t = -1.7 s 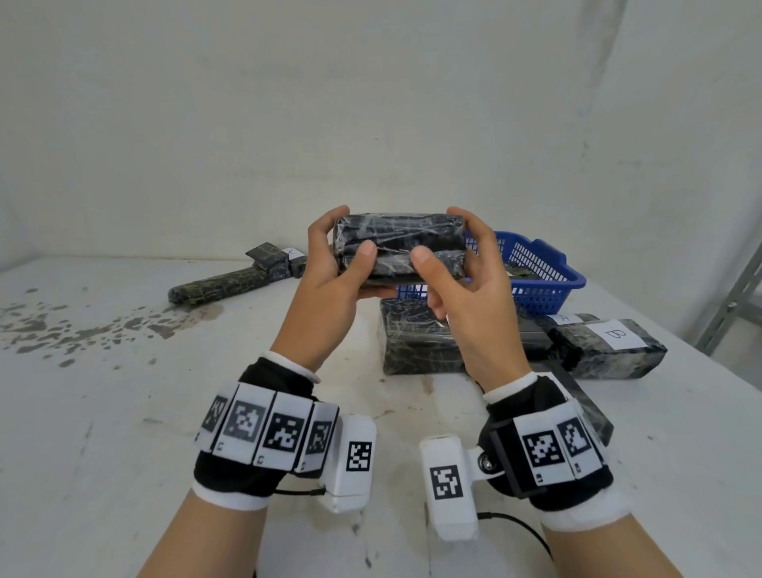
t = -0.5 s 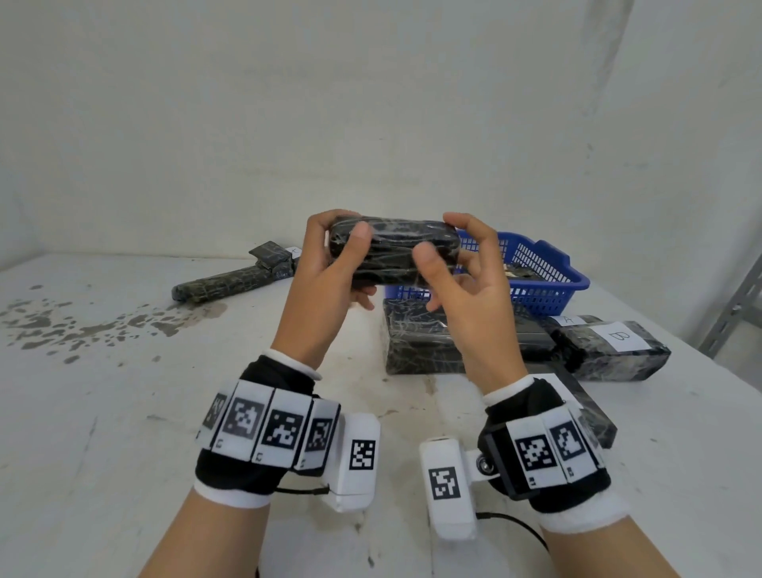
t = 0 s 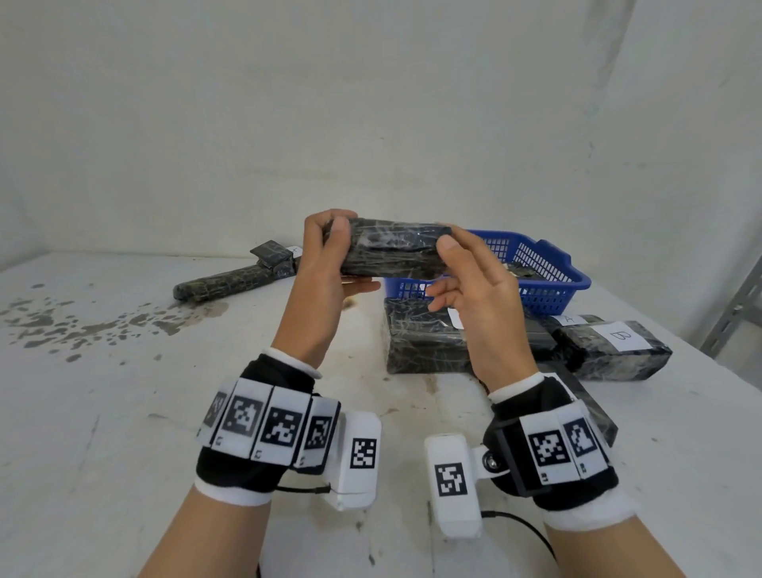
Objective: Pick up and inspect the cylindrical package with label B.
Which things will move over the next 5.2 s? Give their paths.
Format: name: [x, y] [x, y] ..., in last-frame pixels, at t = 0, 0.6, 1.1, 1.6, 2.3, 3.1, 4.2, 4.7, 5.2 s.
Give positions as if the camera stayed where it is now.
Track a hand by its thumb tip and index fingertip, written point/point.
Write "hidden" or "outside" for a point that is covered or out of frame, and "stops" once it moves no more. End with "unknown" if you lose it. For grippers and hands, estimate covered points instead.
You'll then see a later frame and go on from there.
short black wrapped package labeled B: [394, 249] [399, 256] [404, 244] [410, 243] [403, 252] [407, 263] [402, 266] [400, 255] [407, 259]
left hand: [344, 217]/[361, 217] [392, 233]/[378, 227] [399, 264]/[360, 201] [391, 245]/[369, 197] [361, 223]/[366, 203] [395, 237]/[382, 225] [402, 231]/[382, 222] [401, 251]/[393, 208] [391, 239]/[408, 219]
right hand: [442, 241]/[437, 228] [431, 244]/[432, 243] [424, 250]/[452, 213] [421, 252]/[465, 204] [448, 237]/[461, 226] [431, 242]/[465, 231] [416, 253]/[414, 227] [419, 248]/[427, 220] [419, 248]/[418, 244]

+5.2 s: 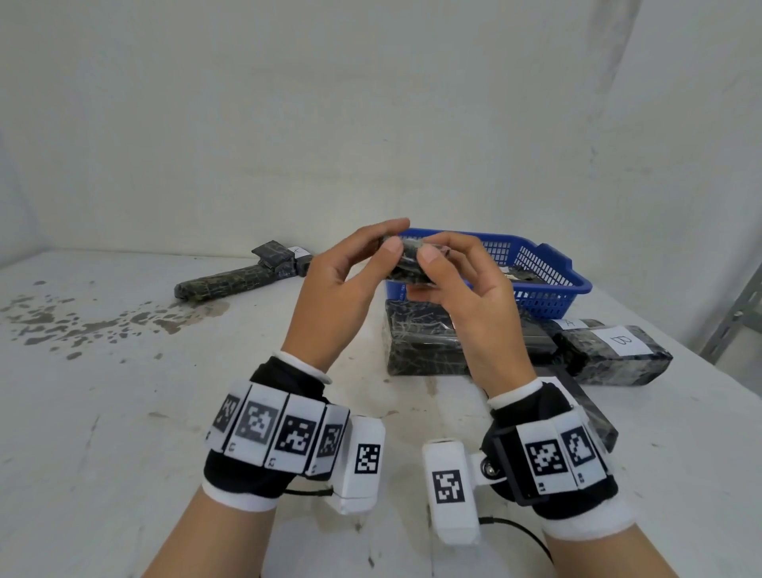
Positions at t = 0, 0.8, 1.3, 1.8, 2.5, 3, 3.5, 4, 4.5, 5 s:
short black wrapped package labeled B: [410, 261] [413, 241] [413, 255] [410, 264] [404, 271] [403, 259] [406, 261] [404, 241] [406, 252] [411, 270]
left hand: [394, 241]/[411, 221] [386, 254]/[392, 230] [394, 249]/[392, 230] [397, 245]/[394, 231] [395, 241]/[388, 218] [390, 233]/[391, 231] [397, 240]/[394, 247] [392, 254]/[373, 213] [392, 244]/[386, 210] [402, 243]/[399, 223]
right hand: [423, 251]/[421, 246] [410, 276]/[458, 204] [416, 267]/[433, 225] [418, 254]/[420, 233] [419, 257]/[429, 223] [418, 256]/[422, 233] [414, 258]/[420, 246] [409, 273]/[451, 202] [414, 265]/[451, 207] [426, 254]/[430, 223]

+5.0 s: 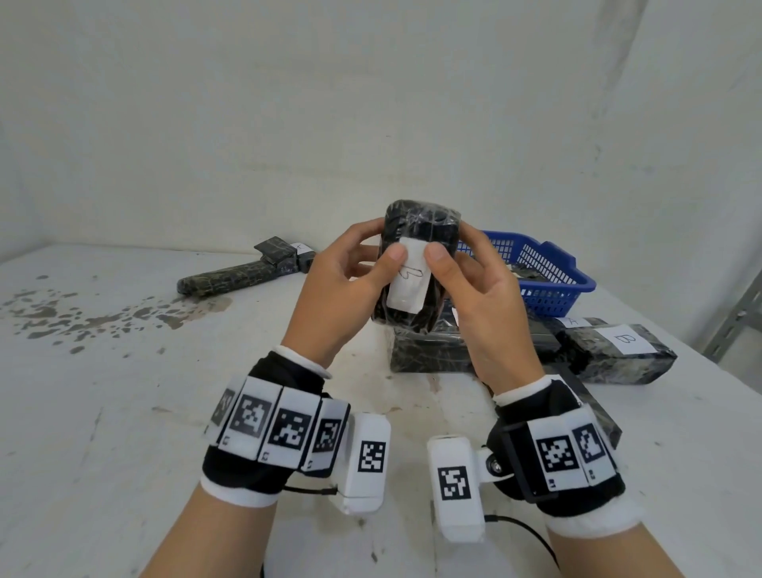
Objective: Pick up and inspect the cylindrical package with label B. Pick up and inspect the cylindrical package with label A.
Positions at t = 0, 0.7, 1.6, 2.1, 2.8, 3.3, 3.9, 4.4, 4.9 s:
short black wrapped package labeled B: [416, 266] [397, 235] [407, 249] [400, 260] [408, 232] [438, 297] [449, 377] stops
left hand: [407, 238]/[404, 219] [368, 226]/[352, 189] [360, 222]/[359, 204] [387, 232]/[385, 216] [382, 196]/[398, 207] [430, 309]/[412, 286] [449, 395]/[430, 350] [416, 328]/[386, 329] [240, 294]/[210, 273]
right hand: [431, 250]/[435, 219] [428, 255]/[452, 209] [461, 238]/[457, 220] [434, 250]/[443, 225] [437, 229]/[441, 200] [467, 271]/[463, 268] [491, 311]/[489, 317] [431, 278]/[430, 282] [307, 287]/[304, 290]

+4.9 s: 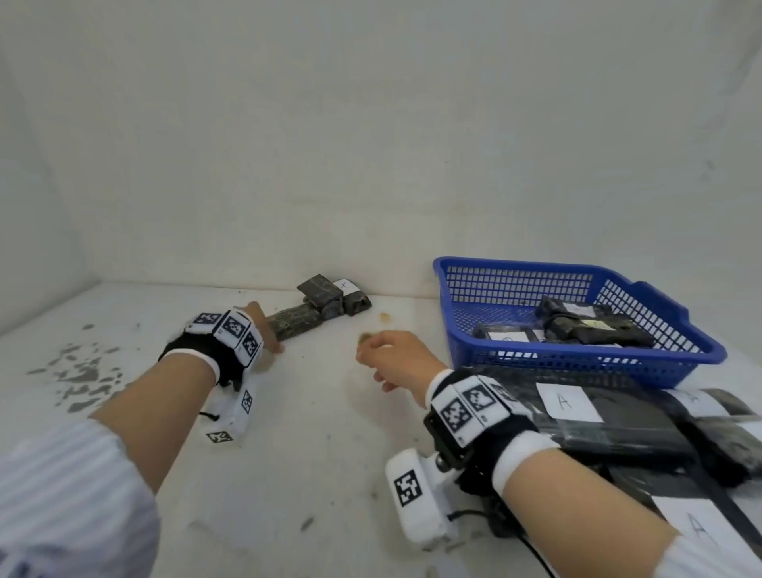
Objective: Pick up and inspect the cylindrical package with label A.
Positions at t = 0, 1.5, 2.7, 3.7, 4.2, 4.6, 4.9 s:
long dark green cylindrical package labeled A: [286, 324] [514, 338] [500, 379] [508, 382] [517, 397] [516, 402] [516, 364]
left hand: [284, 349]/[252, 323] [427, 319]/[418, 294] [490, 378]/[433, 341] [412, 322]/[430, 341] [494, 362]/[443, 358] [443, 328]/[442, 360] [453, 352]/[433, 316]
right hand: [360, 351]/[356, 355] [584, 344]/[595, 280] [511, 387]/[551, 338] [591, 350]/[566, 338] [554, 376]/[562, 353] [549, 375]/[568, 336] [598, 357]/[577, 301]

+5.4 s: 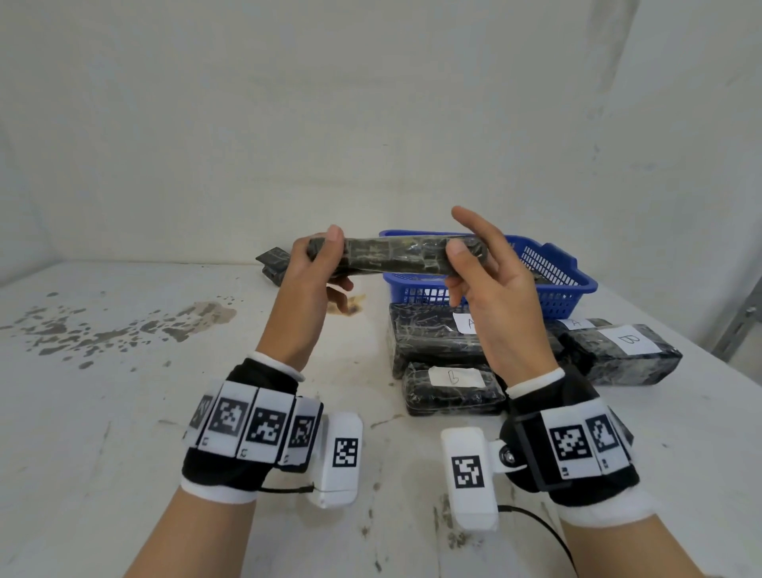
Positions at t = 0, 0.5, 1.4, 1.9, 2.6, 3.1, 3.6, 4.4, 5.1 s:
left hand: [337, 223]/[345, 240] [368, 249]/[340, 237] [377, 258]/[334, 220] [339, 234]/[342, 235] [329, 233]/[337, 236] [383, 259]/[340, 233] [367, 244]/[347, 240] [345, 234]/[337, 245] [373, 257]/[344, 241]
right hand: [451, 244]/[450, 214] [415, 261]/[429, 242] [405, 267]/[464, 217] [426, 248]/[441, 218] [454, 238]/[449, 241] [427, 252]/[450, 224] [411, 265]/[451, 223] [451, 239]/[437, 229] [413, 257]/[449, 215]

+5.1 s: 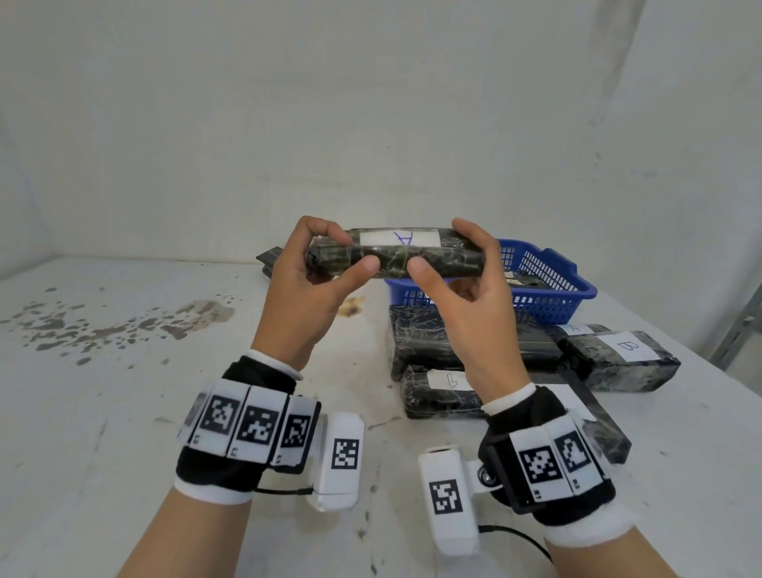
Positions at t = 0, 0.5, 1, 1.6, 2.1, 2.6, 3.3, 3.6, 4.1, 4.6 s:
long dark green cylindrical package labeled A: [395, 254] [404, 259] [401, 266] [394, 260] [381, 269] [398, 255] [410, 259] [391, 259] [392, 246] [392, 257]
left hand: [375, 259]/[346, 242] [364, 259]/[357, 226] [392, 266]/[347, 239] [354, 240]/[334, 235] [369, 219]/[355, 210] [390, 259]/[392, 215] [401, 254]/[408, 218] [388, 248]/[402, 239] [383, 264]/[364, 234] [377, 252]/[387, 242]
right hand: [415, 259]/[451, 218] [434, 251]/[465, 210] [409, 269]/[465, 223] [438, 250]/[448, 245] [402, 271]/[403, 238] [414, 260]/[425, 215] [420, 257]/[422, 246] [407, 268]/[418, 244] [400, 284]/[428, 232] [395, 281]/[397, 249]

